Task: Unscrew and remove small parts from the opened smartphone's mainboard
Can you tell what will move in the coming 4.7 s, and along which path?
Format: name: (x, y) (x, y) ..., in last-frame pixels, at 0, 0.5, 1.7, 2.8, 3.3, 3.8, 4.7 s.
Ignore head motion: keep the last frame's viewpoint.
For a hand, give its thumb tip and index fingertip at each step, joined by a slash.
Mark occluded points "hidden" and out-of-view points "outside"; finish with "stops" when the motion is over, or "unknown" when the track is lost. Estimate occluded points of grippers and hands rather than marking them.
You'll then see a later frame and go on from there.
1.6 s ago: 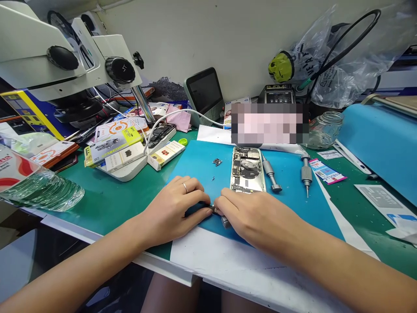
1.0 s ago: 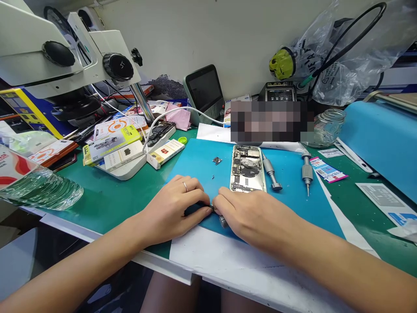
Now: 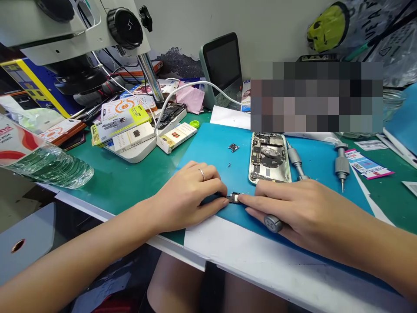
grey precision screwdriver: (267, 219) (272, 212) (264, 211) (337, 152) (330, 158) (313, 162) hidden
small black phone speaker module: (233, 198) (236, 199) (235, 199) (235, 200) (237, 199) (243, 197) (157, 152)
left hand: (227, 196)/(225, 197) (227, 195)/(226, 196) (227, 196)/(225, 197) (225, 194)/(225, 198) (225, 192)/(227, 197) (243, 198)/(226, 204) (158, 149)/(150, 170)
right hand: (258, 202)/(240, 203) (260, 199)/(242, 197) (254, 198)/(247, 205) (316, 153)/(309, 159) (323, 161)/(324, 171) (311, 159)/(292, 156) (187, 184)/(180, 170)

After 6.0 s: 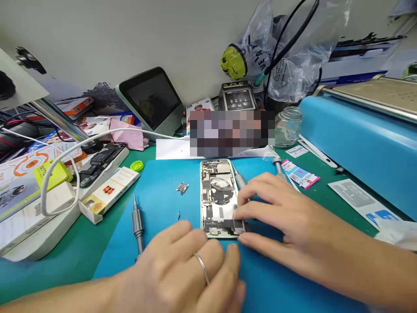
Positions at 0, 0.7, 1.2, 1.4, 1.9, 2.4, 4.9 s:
grey precision screwdriver: (239, 180) (239, 180) (239, 180) (239, 180) (239, 180) (239, 180) (293, 174)
left hand: (233, 263)/(235, 249) (233, 251)/(228, 226) (237, 257)/(229, 223) (239, 253)/(228, 221) (236, 259)/(231, 225) (235, 260)/(232, 225) (240, 270)/(231, 227)
right hand: (239, 231)/(235, 227) (233, 225)/(226, 223) (235, 226)/(225, 223) (235, 228)/(228, 224) (240, 230)/(239, 226) (253, 199)/(245, 204) (282, 173)/(285, 162)

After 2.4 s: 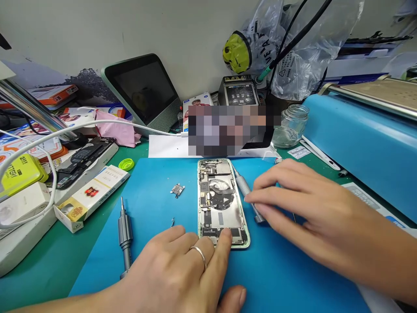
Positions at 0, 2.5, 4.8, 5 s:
grey precision screwdriver: (246, 191) (309, 177) (250, 195) (250, 195)
grey precision screwdriver: (284, 176) (284, 176) (329, 203) (314, 177)
left hand: (239, 278)/(234, 234) (245, 292)/(233, 236) unknown
right hand: (259, 205)/(248, 211) (296, 178)/(308, 166) unknown

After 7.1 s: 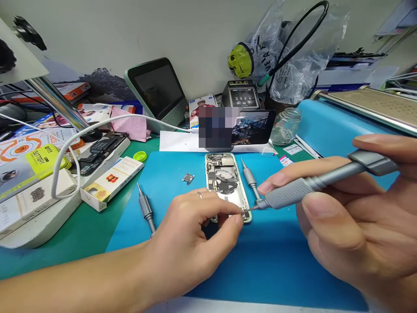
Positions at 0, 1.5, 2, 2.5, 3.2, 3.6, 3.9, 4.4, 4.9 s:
grey precision screwdriver: (316, 183) (297, 185) (306, 171) (279, 169) (267, 182) (263, 184) stops
left hand: (238, 214)/(247, 230) (238, 217)/(260, 231) (239, 229)/(251, 226) (251, 249)/(250, 216) (253, 243)/(248, 216) (254, 246)/(250, 217) (252, 250)/(249, 218) stops
right hand: (284, 190)/(356, 130) (274, 187)/(303, 129) (292, 167)/(321, 127) (271, 173)/(277, 133) (263, 189)/(260, 164) (260, 192)/(252, 160) (262, 191)/(262, 165) (267, 186)/(266, 174) (265, 185)/(263, 171)

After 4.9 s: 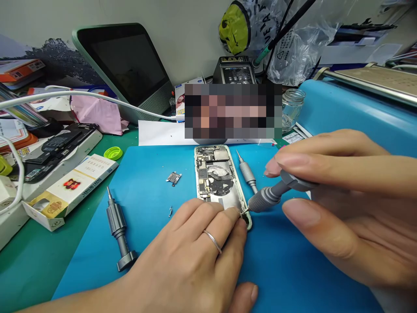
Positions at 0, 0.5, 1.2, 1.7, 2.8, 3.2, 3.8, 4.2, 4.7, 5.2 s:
grey precision screwdriver: (276, 191) (276, 189) (304, 201) (343, 117) (320, 137) hidden (288, 227) hidden hidden hidden
left hand: (256, 268)/(251, 222) (255, 267)/(250, 221) (255, 266)/(250, 222) (258, 279)/(257, 227) (248, 239)/(254, 212) (247, 224)/(245, 230) (250, 237)/(246, 244) (243, 226)/(249, 220) (237, 216)/(243, 217) (237, 213)/(241, 231)

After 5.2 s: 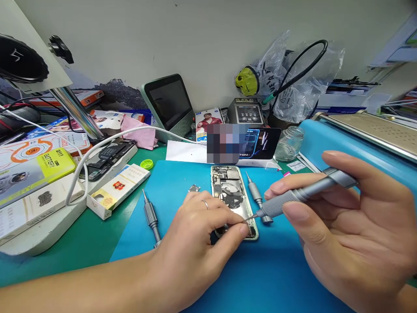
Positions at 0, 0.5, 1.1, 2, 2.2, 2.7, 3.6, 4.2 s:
left hand: (246, 222)/(248, 237) (251, 227)/(248, 241) (246, 226)/(248, 239) (246, 224)/(246, 239) (247, 225)/(247, 238) (247, 227)/(249, 238) (244, 225)/(254, 234) (246, 225)/(256, 233)
right hand: (285, 197)/(329, 150) (285, 202)/(324, 154) (276, 198)/(315, 151) (280, 198)/(317, 152) (277, 198)/(315, 154) (274, 199)/(309, 155) (271, 200)/(303, 154) (274, 199)/(309, 152)

